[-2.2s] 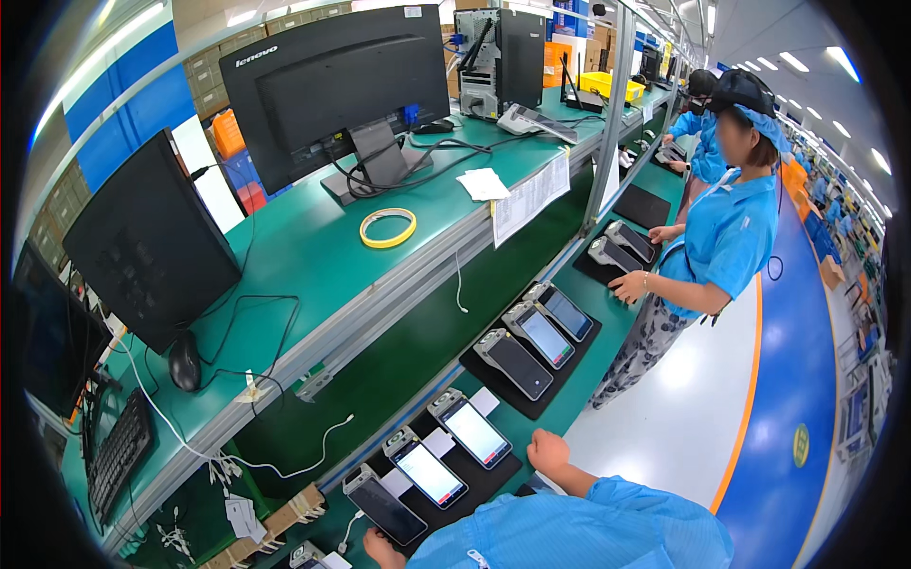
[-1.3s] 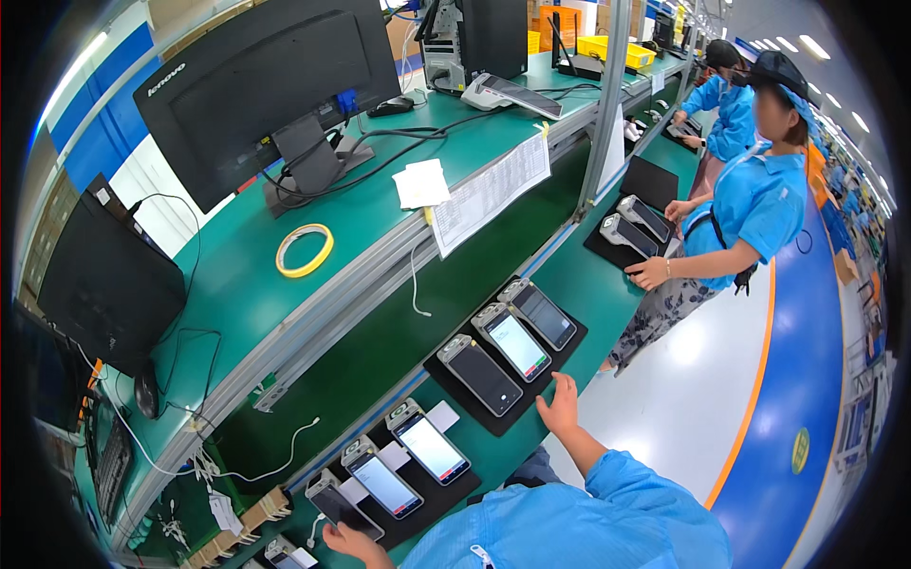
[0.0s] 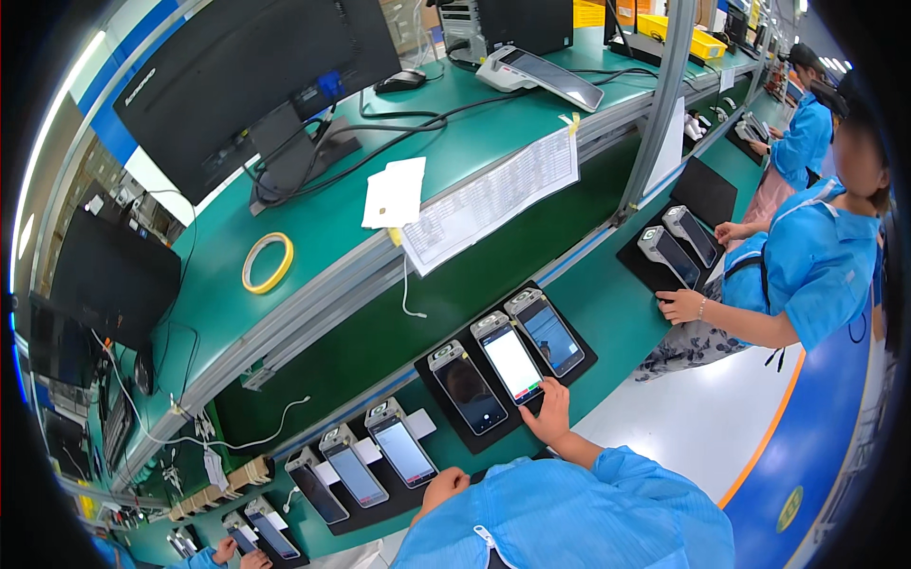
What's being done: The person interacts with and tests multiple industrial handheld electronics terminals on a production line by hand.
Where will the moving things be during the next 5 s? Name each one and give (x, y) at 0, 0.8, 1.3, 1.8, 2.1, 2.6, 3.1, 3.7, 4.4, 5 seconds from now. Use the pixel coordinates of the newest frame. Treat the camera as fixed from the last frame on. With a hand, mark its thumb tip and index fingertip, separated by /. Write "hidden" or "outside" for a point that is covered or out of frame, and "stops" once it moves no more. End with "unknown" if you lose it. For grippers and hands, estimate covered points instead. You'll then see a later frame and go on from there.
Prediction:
handheld terminal with dark screen: (316, 488) (316, 488) (316, 488) (316, 488) (316, 488) (316, 488) (316, 488) (355, 471) (405, 446) (407, 434)
handheld terminal with lit screen: (353, 468) (353, 468) (353, 468) (353, 468) (353, 468) (353, 468) (353, 468) (353, 468) (456, 415) (458, 398)
handheld terminal with lit screen: (400, 445) (400, 445) (400, 445) (400, 445) (400, 445) (400, 445) (400, 445) (400, 445) (513, 381) (514, 366)
handheld terminal with red and green screen buttons: (508, 358) (508, 358) (508, 358) (508, 358) (508, 358) (508, 358) (547, 329) (583, 303) stops
black mat: (373, 477) (373, 477) (373, 477) (373, 477) (373, 477) (373, 477) (373, 477) (373, 477) (474, 426) (488, 402)
black mat: (507, 370) (507, 370) (507, 370) (507, 370) (507, 370) (503, 369) (538, 339) (578, 315) stops
white chip card: (367, 451) (367, 451) (367, 451) (367, 451) (367, 451) (367, 451) (367, 451) (367, 451) (478, 388) (482, 378)
white chip card: (420, 424) (420, 424) (420, 424) (420, 424) (420, 424) (420, 424) (420, 424) (420, 424) (534, 354) (537, 343)
left hand: (466, 477)/(462, 481) (464, 469)/(463, 467) (425, 473)/(427, 470) (325, 524)/(326, 520) (337, 519)/(334, 514) (333, 516)/(330, 514) (334, 486)/(337, 487) (312, 481)/(320, 483) (378, 449)/(392, 451) (382, 459)/(400, 457)
right hand: (524, 409)/(542, 384) (503, 350)/(515, 328) (498, 463)/(497, 458) (442, 466)/(444, 463) (449, 451)/(441, 441) (445, 421)/(438, 401) (477, 391)/(474, 370) (472, 426)/(464, 423) (549, 373)/(551, 378) (529, 394)/(531, 400)

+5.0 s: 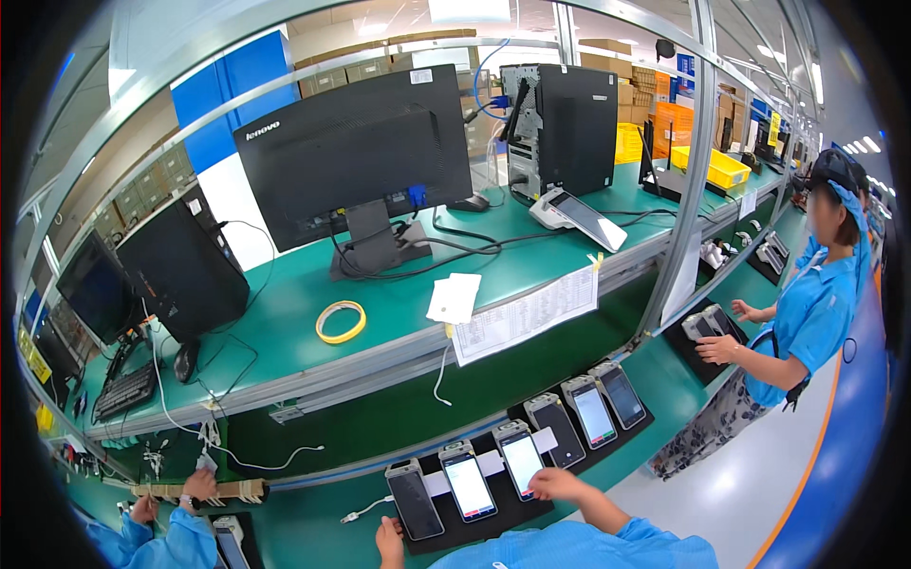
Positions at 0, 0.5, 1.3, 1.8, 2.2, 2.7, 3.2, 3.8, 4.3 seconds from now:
handheld terminal with red and green screen buttons: (589, 411) (589, 411) (589, 411) (589, 411) (589, 411) (589, 411) (590, 404) (637, 280) (525, 219)
left hand: (378, 518)/(395, 521) (410, 483)/(404, 498) (445, 495)/(436, 494) (555, 456)/(549, 453) (548, 462)/(543, 460) (532, 492)/(529, 489) (500, 514)/(498, 512) (507, 497)/(504, 495) (461, 513)/(462, 509)
right hand: (529, 484)/(529, 490) outside/(335, 547) outside (592, 462)/(587, 440) (592, 472)/(616, 446) (585, 461)/(616, 435) (586, 437)/(612, 414) (666, 354)/(662, 300) (538, 261)/(564, 228)

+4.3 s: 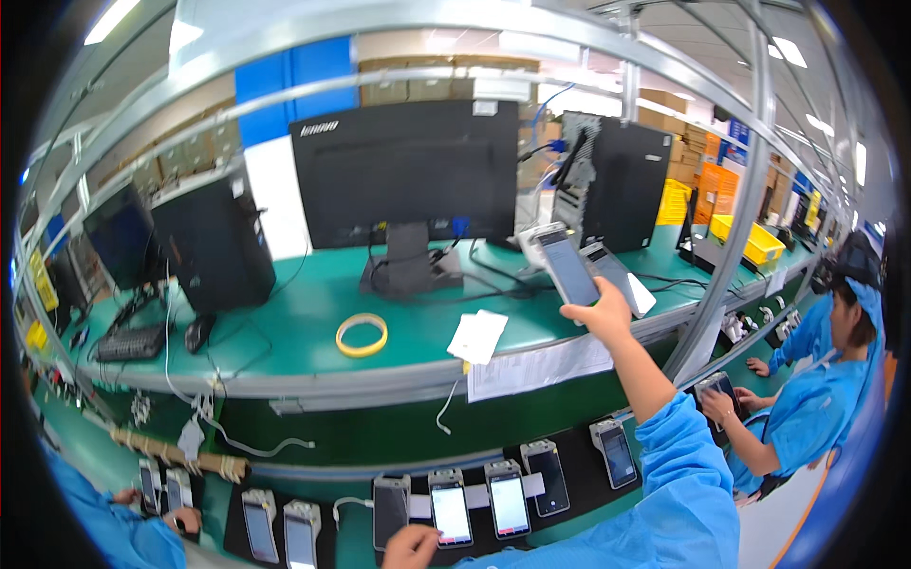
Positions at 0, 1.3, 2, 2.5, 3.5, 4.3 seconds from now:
handheld terminal with dark screen: (390, 512) (392, 508) (384, 502) (270, 525) (195, 508) (168, 481)
left hand: (435, 539)/(438, 535) (409, 541)/(372, 525) (423, 532)/(382, 512) (332, 549)/(300, 518) (256, 539)/(224, 522) outside/(337, 554)
right hand: (567, 311)/(598, 282) (507, 546)/(537, 518) (433, 543)/(428, 530) (446, 542)/(443, 536) (409, 564)/(408, 560) outside

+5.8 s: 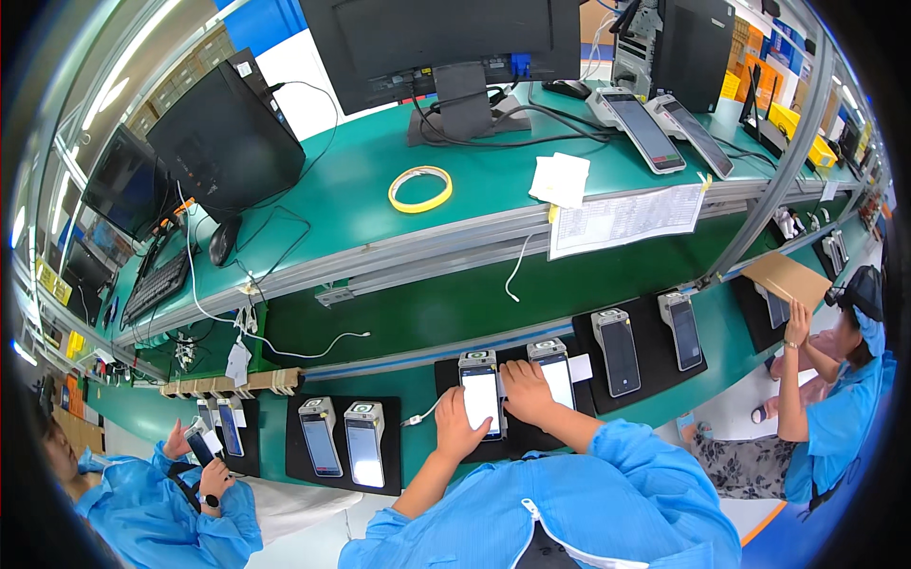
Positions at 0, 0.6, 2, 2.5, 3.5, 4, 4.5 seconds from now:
white chip card: (579, 368) (579, 368) (566, 374) (581, 373) (440, 464) (398, 457) (405, 468)
short white adapter cable: (426, 413) (426, 413) (426, 413) (426, 413) (426, 413) (393, 428) (394, 438)
left hand: (485, 420)/(458, 390) (460, 409)/(463, 394) (458, 404)/(459, 398) (452, 412)/(456, 391) (436, 452)/(434, 435) (430, 457)/(426, 438) (441, 457)/(447, 441)
right hand: (507, 401)/(504, 369) (550, 390)/(536, 377) (569, 383)/(556, 358) (584, 390)/(565, 357) (483, 440)/(478, 417) (446, 423)/(445, 419) (536, 382)/(539, 376)

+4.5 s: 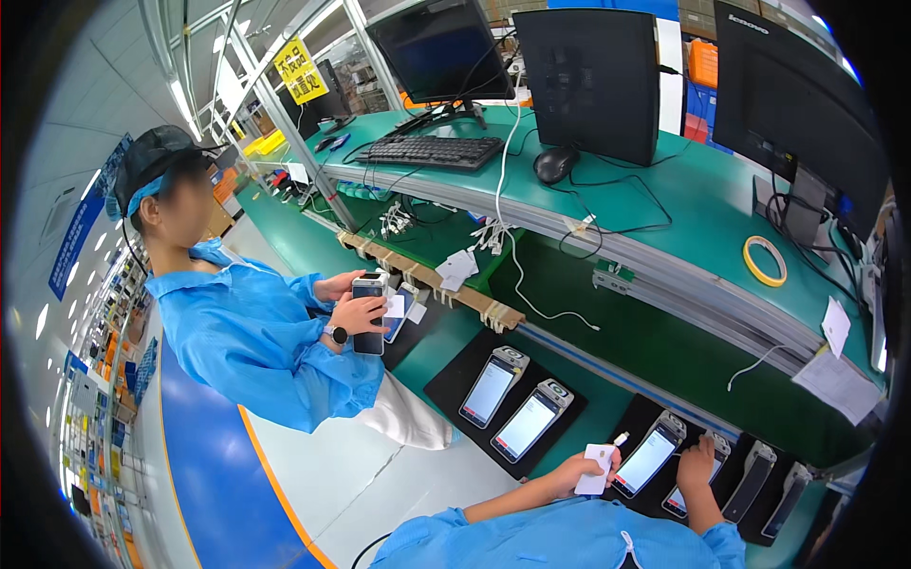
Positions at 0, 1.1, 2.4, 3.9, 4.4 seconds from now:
white chip card: (594, 471) (585, 482) (574, 432) (850, 295) (830, 325)
white chip card: (594, 471) (583, 482) (573, 432) (848, 294) (830, 327)
short white adapter cable: (618, 442) (623, 461) (623, 405) (704, 227) (704, 227)
short white adapter cable: hidden (670, 449) (619, 407) (717, 232) (717, 232)
left hand: (601, 475)/(615, 465) (583, 490)/(602, 477) (574, 437)/(592, 424) (659, 424)/(661, 402) (636, 461)/(621, 434)
right hand: (681, 462)/(686, 458) (677, 459)/(680, 456) (630, 435)/(615, 448) (833, 311)/(843, 314) (685, 468)/(728, 461)

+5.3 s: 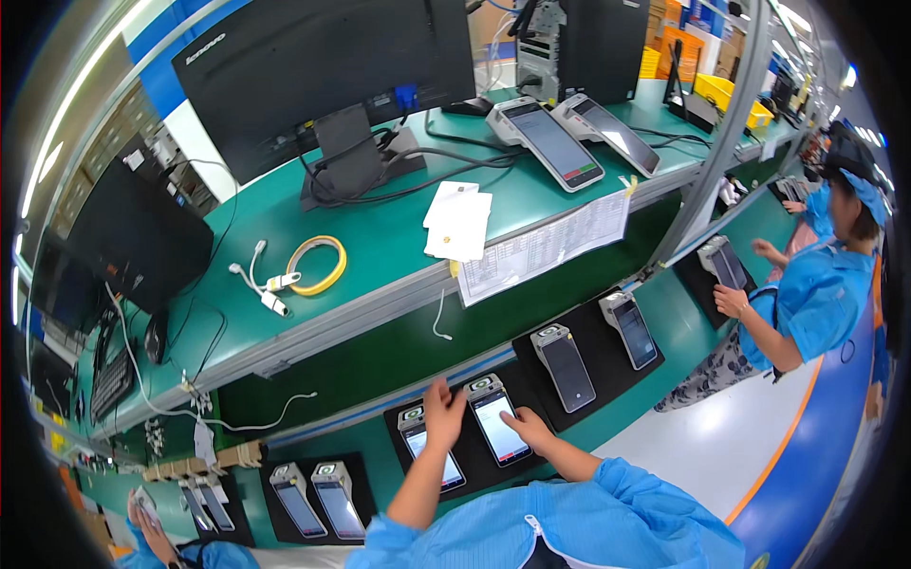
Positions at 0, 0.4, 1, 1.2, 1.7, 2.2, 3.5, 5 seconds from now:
handheld terminal with lit screen: (500, 422) (503, 414) (502, 393) (500, 390) (500, 390) (502, 386) (500, 402) (509, 398)
white charging cable: (438, 316) (449, 328) (450, 344) (445, 342) (452, 346) (457, 348) (445, 353) (453, 354)
left hand: (463, 393)/(443, 378) (457, 362)/(462, 362) (480, 391)/(469, 386) (478, 386)/(467, 383) (472, 386)/(459, 384) (473, 385)/(458, 386) (461, 389)/(466, 389) (478, 391)/(477, 389)
right hand: (499, 421)/(519, 405) (517, 392)/(498, 388) (522, 374)/(498, 373) (525, 370)/(501, 366) (523, 369)/(503, 359) (527, 361)/(504, 354) (525, 426)/(517, 365) (540, 428)/(525, 365)

